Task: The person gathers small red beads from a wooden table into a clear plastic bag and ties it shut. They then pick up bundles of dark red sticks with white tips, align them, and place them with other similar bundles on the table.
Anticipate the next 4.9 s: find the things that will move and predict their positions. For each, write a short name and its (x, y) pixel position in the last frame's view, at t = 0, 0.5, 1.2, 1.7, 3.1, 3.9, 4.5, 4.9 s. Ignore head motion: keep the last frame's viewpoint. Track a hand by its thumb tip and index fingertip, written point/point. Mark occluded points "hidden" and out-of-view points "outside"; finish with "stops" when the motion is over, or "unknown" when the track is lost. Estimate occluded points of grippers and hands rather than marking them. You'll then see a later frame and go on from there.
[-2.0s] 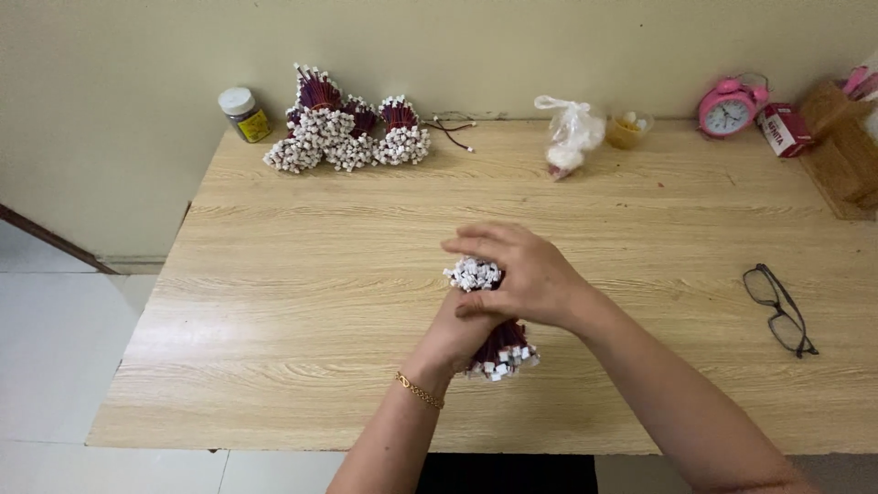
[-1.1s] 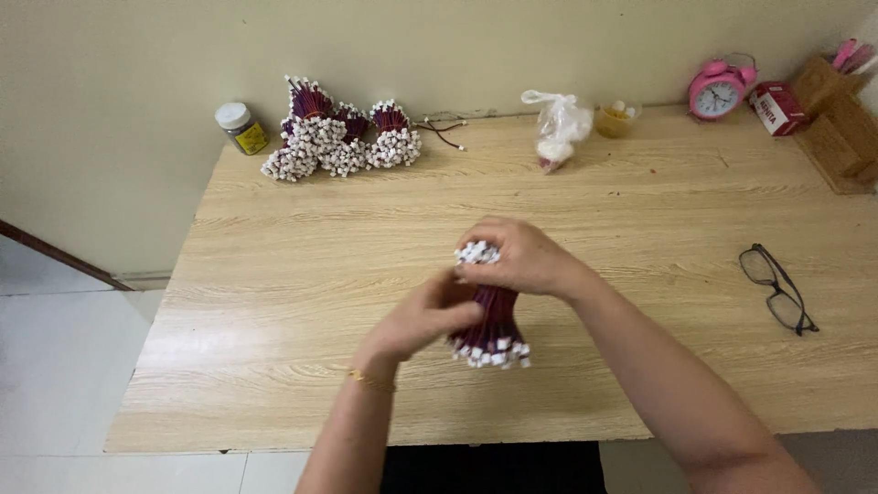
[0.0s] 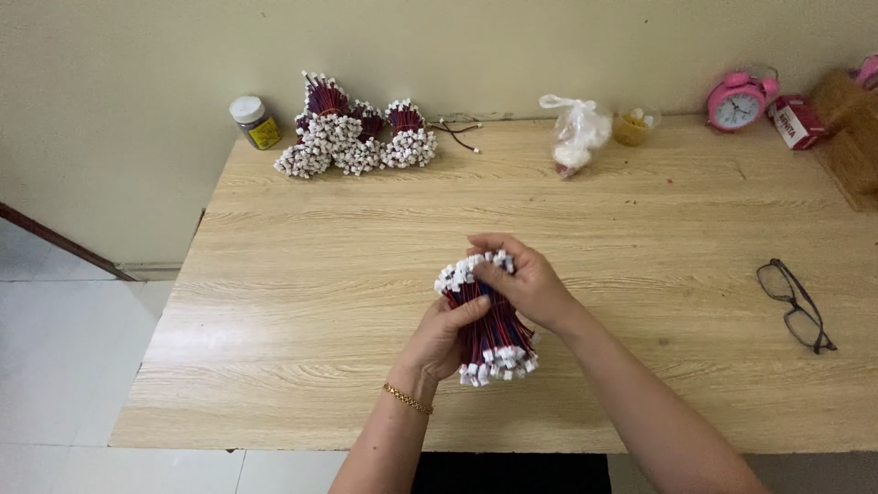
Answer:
bundle of dark red wires with white tips: (487, 316) (476, 298) (468, 300) (460, 263) (491, 291) (492, 277) (479, 288) (468, 284)
left hand: (496, 297)/(494, 286) (502, 309)/(488, 283) (493, 306)/(477, 285) (429, 251)/(458, 233) (486, 320)/(479, 275) (493, 307)/(478, 260) (470, 267)/(492, 270) (454, 263)/(483, 267)
right hand: (475, 268)/(471, 240) (520, 295)/(481, 210) (476, 274)/(464, 252) (490, 323)/(467, 298) (471, 296)/(475, 243) (484, 301)/(488, 248) (493, 280)/(487, 254) (509, 284)/(470, 255)

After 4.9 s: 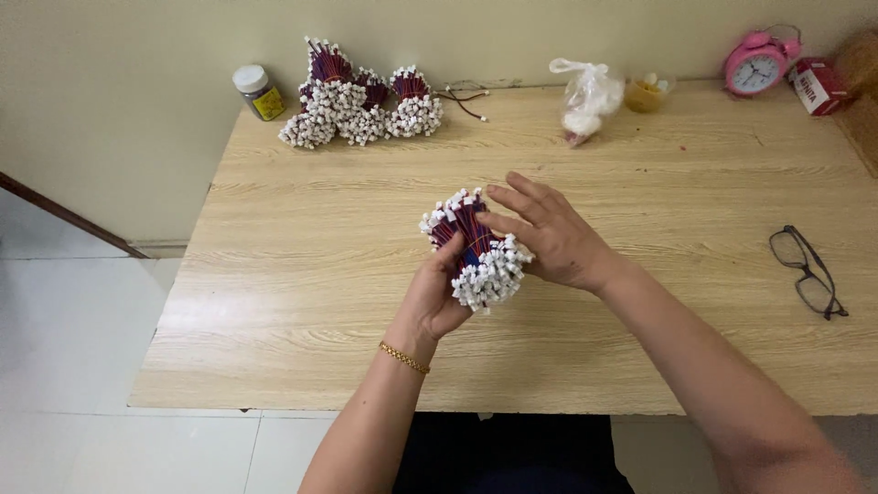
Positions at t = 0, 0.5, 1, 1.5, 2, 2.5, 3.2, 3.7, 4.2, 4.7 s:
bundle of dark red wires with white tips: (475, 248) (510, 247) (501, 263) (505, 274) (508, 277) (485, 262) (462, 256) (443, 252) (440, 236) (376, 45)
left hand: (461, 228)/(490, 232) (428, 235)/(483, 279) (512, 297)/(468, 203) (510, 291)/(502, 242) (523, 324)/(505, 248) (500, 271)/(489, 240) (453, 231)/(456, 224) (448, 226)/(444, 224) (435, 211)/(437, 209) (360, 218)/(356, 209)
right hand: (516, 248)/(477, 217) (499, 255)/(498, 219) (490, 278)/(503, 238) (500, 288)/(504, 257) (500, 288)/(503, 258) (474, 256)/(478, 230) (546, 221)/(531, 211) (525, 221)/(512, 205) (428, 235)/(429, 223) (368, 28)/(404, 43)

